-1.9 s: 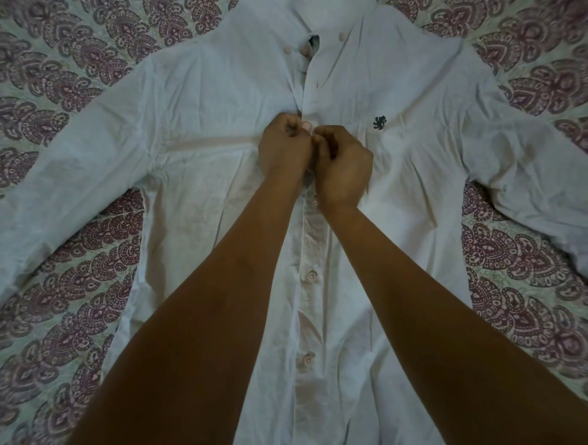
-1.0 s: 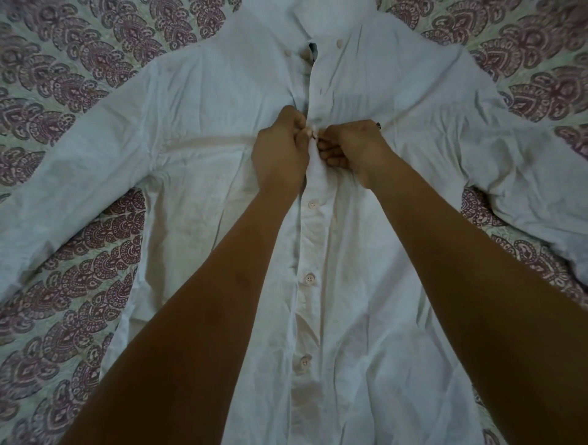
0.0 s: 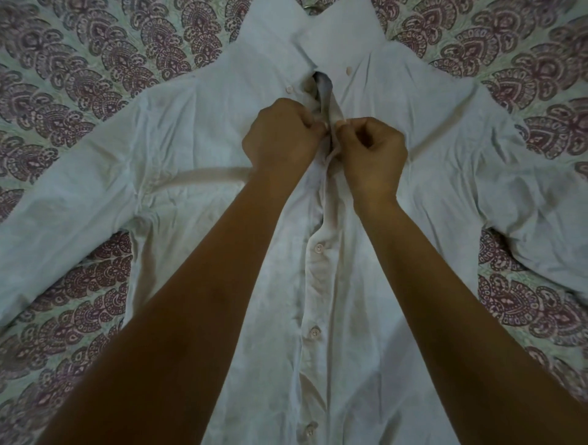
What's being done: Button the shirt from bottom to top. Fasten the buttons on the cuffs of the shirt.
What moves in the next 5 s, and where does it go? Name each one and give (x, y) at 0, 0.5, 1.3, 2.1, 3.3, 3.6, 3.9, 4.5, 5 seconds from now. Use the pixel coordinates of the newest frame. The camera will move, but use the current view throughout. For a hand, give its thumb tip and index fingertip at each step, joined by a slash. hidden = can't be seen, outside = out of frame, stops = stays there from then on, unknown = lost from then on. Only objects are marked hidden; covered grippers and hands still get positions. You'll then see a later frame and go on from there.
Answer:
left hand: (321, 116)/(317, 125) (320, 105)/(325, 106) (312, 114)/(319, 110) (307, 115)/(312, 120) (306, 121)/(311, 119) (290, 122)/(295, 106) (287, 208)/(283, 178) outside/(332, 423) outside
right hand: (342, 122)/(337, 133) (337, 124)/(333, 117) (339, 125)/(324, 119) (319, 116)/(317, 122) (324, 116)/(323, 119) (322, 129)/(318, 127) (348, 238)/(364, 196) outside outside

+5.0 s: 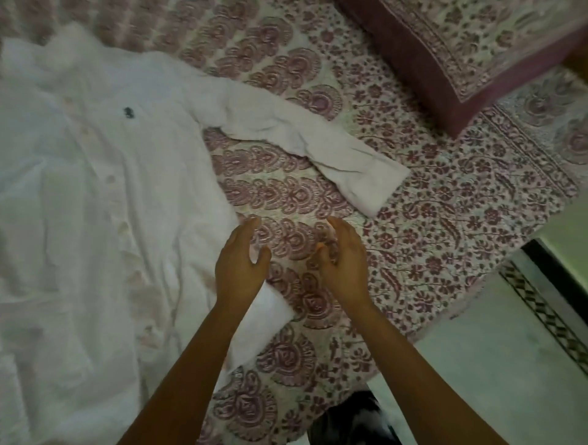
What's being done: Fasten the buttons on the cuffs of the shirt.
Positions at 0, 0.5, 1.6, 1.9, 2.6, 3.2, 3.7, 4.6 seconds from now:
white long-sleeved button-up shirt: (112, 216) (126, 217) (114, 213) (116, 212) (118, 215) (121, 213) (123, 212) (127, 211)
left hand: (267, 243)/(258, 218) (344, 209)/(348, 207) (319, 233)/(299, 226) (335, 237)/(325, 231) (337, 256)/(328, 241) (317, 235)/(321, 232) (319, 229)/(320, 229) (329, 233)/(332, 229)
right hand: (320, 241)/(327, 219) (388, 194)/(394, 175) (346, 247)/(343, 239) (353, 224)/(366, 228) (342, 226)/(349, 225) (331, 235)/(340, 248) (332, 232)/(337, 242) (336, 232)/(337, 244)

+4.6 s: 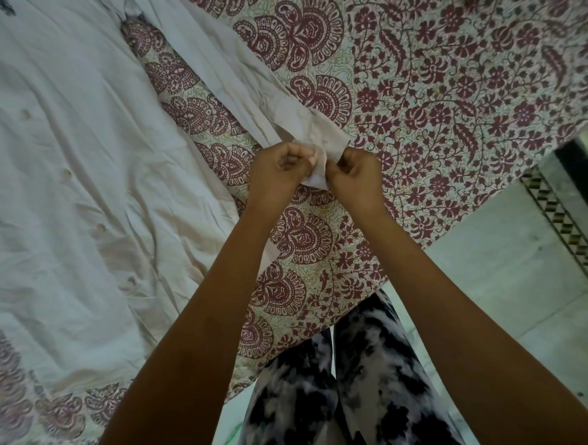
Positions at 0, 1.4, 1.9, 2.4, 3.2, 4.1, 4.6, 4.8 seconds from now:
white long-sleeved button-up shirt: (49, 160) (51, 159) (48, 162) (51, 163) (61, 165) stops
left hand: (311, 161)/(314, 155) (310, 146)/(312, 144) (315, 124)/(314, 127) (337, 104)/(336, 78) (360, 191)/(315, 149) outside outside outside
right hand: (320, 158)/(324, 172) (329, 149)/(326, 152) (354, 128)/(364, 104) (383, 106)/(386, 131) (428, 171)/(433, 139) outside outside outside

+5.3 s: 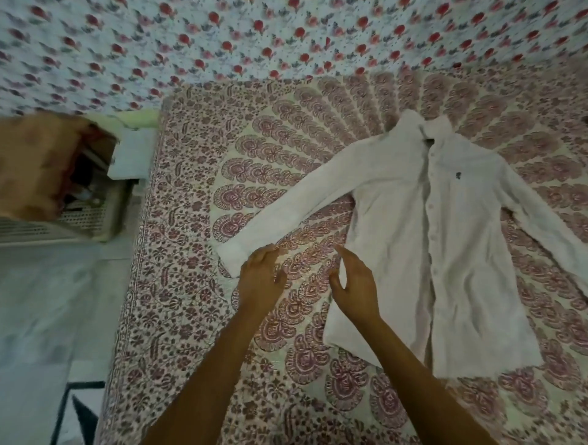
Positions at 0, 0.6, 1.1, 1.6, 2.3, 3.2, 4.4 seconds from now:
white long-sleeved button-up shirt: (429, 229) (427, 226) (422, 221) (425, 232) (425, 244) stops
left hand: (283, 269)/(280, 251) (246, 259)/(242, 244) (266, 260)/(271, 255) (272, 292)/(274, 282) (287, 298)/(287, 292) (288, 291)/(288, 280) (300, 284)/(301, 281)
right hand: (329, 266)/(334, 248) (287, 275)/(292, 262) (296, 262)/(290, 261) (297, 288)/(297, 291) (296, 289)/(293, 288) (299, 290)/(299, 283) (318, 281)/(316, 283)

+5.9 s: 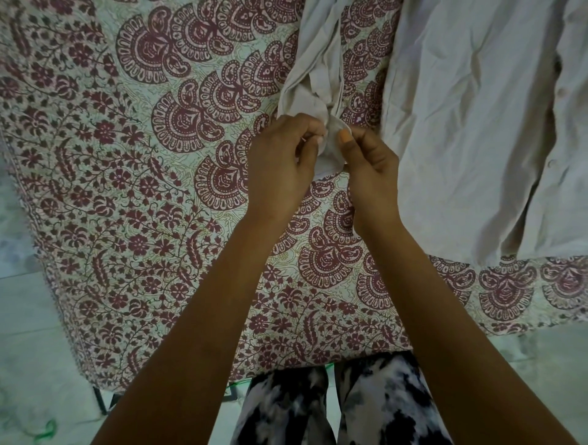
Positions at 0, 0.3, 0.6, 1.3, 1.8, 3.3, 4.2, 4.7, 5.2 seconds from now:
white long-sleeved button-up shirt: (522, 48) (518, 50) (514, 53) (511, 54) (513, 58) (512, 67) (507, 69) (504, 69) (497, 66)
left hand: (315, 135)/(319, 133) (313, 141)/(312, 133) (310, 145)/(314, 132) (298, 150)/(280, 115) (316, 133)/(313, 131) (329, 136)/(324, 137) (314, 139)/(320, 135) (308, 138)/(314, 142) (298, 141)/(304, 140)
right hand: (343, 134)/(328, 133) (341, 133)/(327, 137) (321, 144)/(316, 141) (338, 145)/(353, 152) (338, 146)/(330, 142) (354, 137)/(334, 149) (320, 144)/(324, 138) (326, 143)/(323, 141) (315, 142)/(308, 141)

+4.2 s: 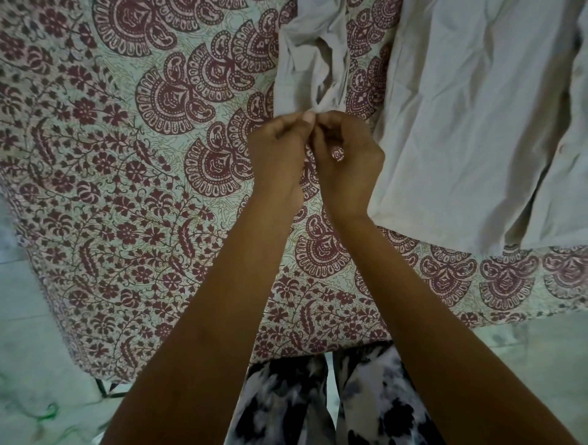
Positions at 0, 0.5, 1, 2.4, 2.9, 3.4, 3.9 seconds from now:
white long-sleeved button-up shirt: (531, 39) (528, 40) (522, 38) outside outside outside outside
left hand: (312, 120)/(319, 115) (306, 118)/(313, 123) (295, 122)/(301, 121) (259, 140)/(240, 94) (232, 116)/(220, 87) (212, 131)/(239, 134) (190, 117)/(167, 112)
right hand: (318, 125)/(323, 118) (325, 124)/(322, 122) (314, 123)/(305, 122) (268, 111)/(268, 119) (265, 124)/(285, 117) (254, 93)/(234, 108) (219, 138)/(231, 143)

